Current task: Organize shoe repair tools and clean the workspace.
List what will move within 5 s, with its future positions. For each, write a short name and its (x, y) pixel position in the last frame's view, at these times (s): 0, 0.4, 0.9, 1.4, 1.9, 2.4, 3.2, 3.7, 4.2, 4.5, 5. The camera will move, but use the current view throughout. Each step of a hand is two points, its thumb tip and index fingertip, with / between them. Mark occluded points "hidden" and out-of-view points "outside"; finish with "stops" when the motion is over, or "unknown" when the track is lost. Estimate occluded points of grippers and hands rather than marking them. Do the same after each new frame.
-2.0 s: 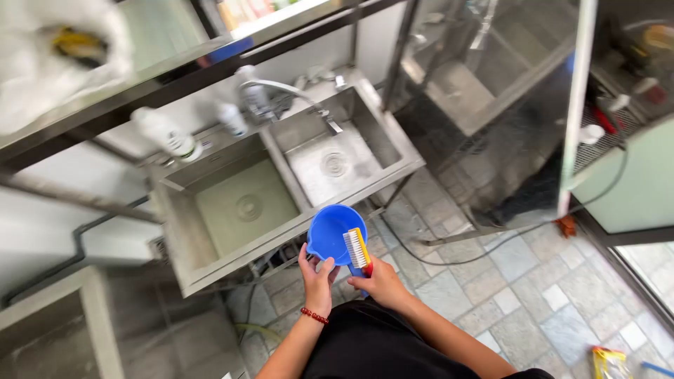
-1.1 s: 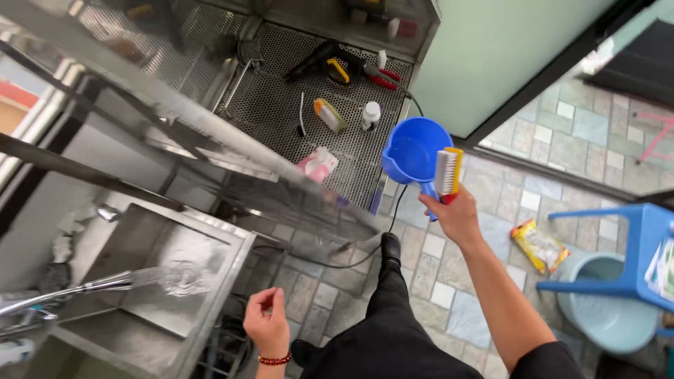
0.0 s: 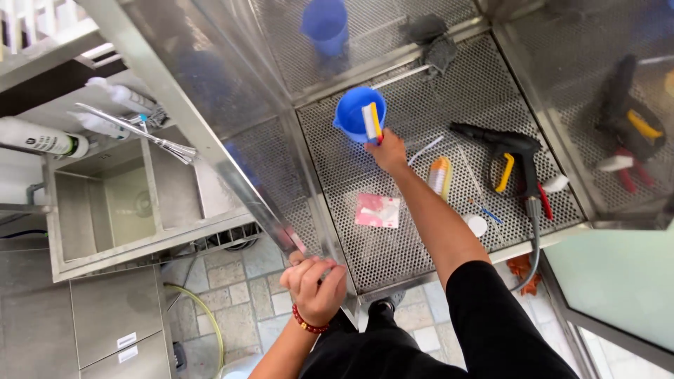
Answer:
yellow scrub brush with red handle: (372, 123) (361, 112) (357, 119) stops
thin white brush with black bristles: (425, 149) (425, 149) (416, 154) (419, 149) (436, 230) (448, 265) outside hidden hidden hidden hidden
left hand: (336, 265)/(343, 268) (341, 263)/(345, 266) (341, 262)/(345, 266) (344, 264)/(348, 268) (343, 264)/(349, 271) (344, 260)/(349, 266) (352, 262)/(350, 264) (350, 257)/(350, 258) (348, 254)/(349, 257) (348, 255)/(350, 257) (343, 264)/(346, 272)
right hand: (366, 144)/(379, 139) (367, 128)/(379, 123) (412, 169)/(400, 160) (411, 151)/(409, 141) (458, 216)/(465, 172) (464, 244)/(454, 207) outside unknown

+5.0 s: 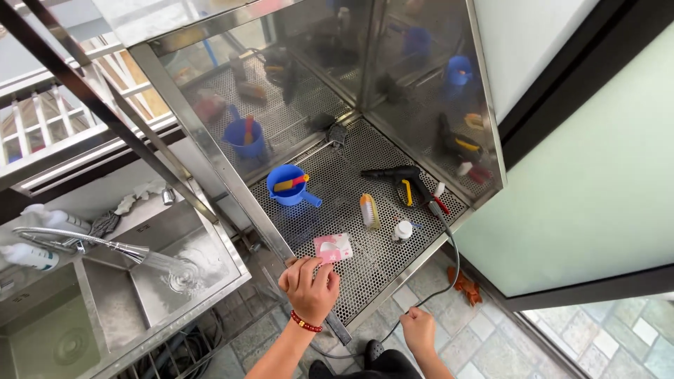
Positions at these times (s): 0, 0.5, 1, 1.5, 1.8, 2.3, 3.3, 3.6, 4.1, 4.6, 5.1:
small white bottle: (402, 231) (402, 231) (402, 231) (402, 231) (402, 231) (402, 231) (402, 231) (420, 242) (423, 221) (422, 207) (426, 204)
orange and yellow scrub brush with white bristles: (369, 211) (369, 211) (369, 211) (369, 211) (369, 211) (369, 211) (369, 211) (369, 211) (369, 211) (369, 211) (392, 221)
left hand: (326, 267)/(330, 269) (347, 251)/(350, 253) (351, 276)/(352, 270) (346, 271)/(344, 275) (342, 270)/(340, 276) (343, 274)/(341, 280) (387, 334)/(384, 322) (376, 357)/(372, 352) outside (373, 378)/(364, 368) outside
right hand: (405, 317)/(411, 326) (430, 275)/(425, 264) (465, 256)/(468, 265) (419, 274)/(417, 276) (418, 272)/(427, 282) (423, 283)/(423, 285) (443, 269)/(451, 274) (424, 254)/(425, 225) (426, 226)/(418, 203) (421, 212)/(414, 194) (396, 245)/(398, 232)

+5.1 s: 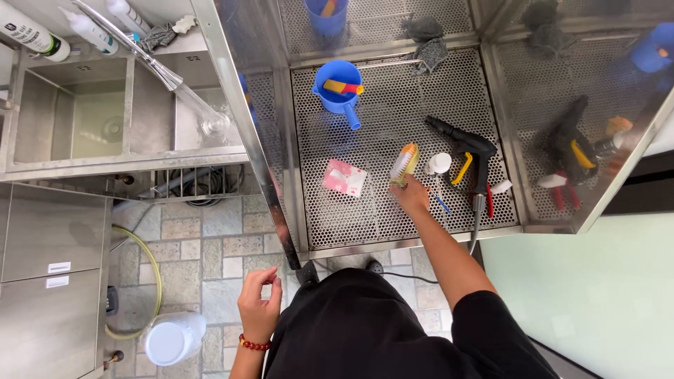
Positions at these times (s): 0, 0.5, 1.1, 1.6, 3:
orange and yellow scrub brush with white bristles: (403, 166) (406, 177) (471, 65) stops
small blue-handled tool: (442, 202) (442, 202) (442, 202) (442, 202) (502, 193)
left hand: (277, 279)/(274, 269) (274, 279)/(272, 270) (276, 283)/(273, 275) (283, 280)/(281, 273) (377, 215)/(374, 191)
right hand: (392, 190)/(403, 180) (401, 203)/(399, 198) (443, 131)/(459, 119) (433, 227)/(434, 228) (473, 212)/(466, 214)

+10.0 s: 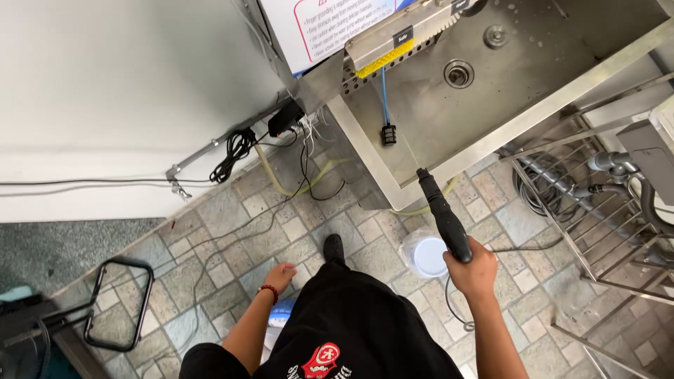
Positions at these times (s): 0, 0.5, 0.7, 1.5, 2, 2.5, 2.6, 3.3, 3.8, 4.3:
black spray gun with yellow trigger: (445, 218) (445, 264) (453, 278) (513, 300) (490, 299) (478, 299) (475, 301) (461, 312) stops
left hand: (296, 265)/(294, 262) (291, 319)/(291, 317) (312, 340)/(310, 336) (304, 328)/(303, 322) (309, 305)/(306, 300) (382, 267)/(387, 268) (404, 257)/(412, 260) (439, 250)/(458, 255) (435, 250)/(452, 256) (436, 250)/(452, 257)
right hand: (447, 251)/(457, 244) (449, 298)/(454, 289) (456, 313)/(462, 305) (521, 344)/(525, 334) (490, 340)/(494, 331) (475, 339)/(482, 335) (472, 341)/(480, 339) (462, 354)/(470, 342) stops

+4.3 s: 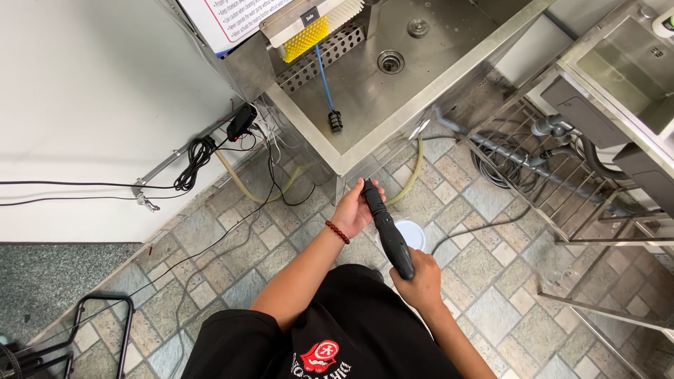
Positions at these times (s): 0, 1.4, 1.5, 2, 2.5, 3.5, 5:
black spray gun with yellow trigger: (390, 232) (392, 228) (392, 228) (391, 223) (403, 206) (401, 195) (408, 202)
left hand: (358, 179)/(375, 184) (367, 169)/(374, 180) (367, 170)/(374, 180) (363, 172)/(377, 180) (299, 255)/(305, 254) (290, 288)/(295, 283) (286, 290)/(292, 287)
right hand: (395, 269)/(401, 257) (396, 264)/(399, 255) (395, 264)/(398, 257) (394, 259)/(404, 253) (405, 242)/(416, 239) (404, 230)/(409, 225) (412, 235)/(420, 235)

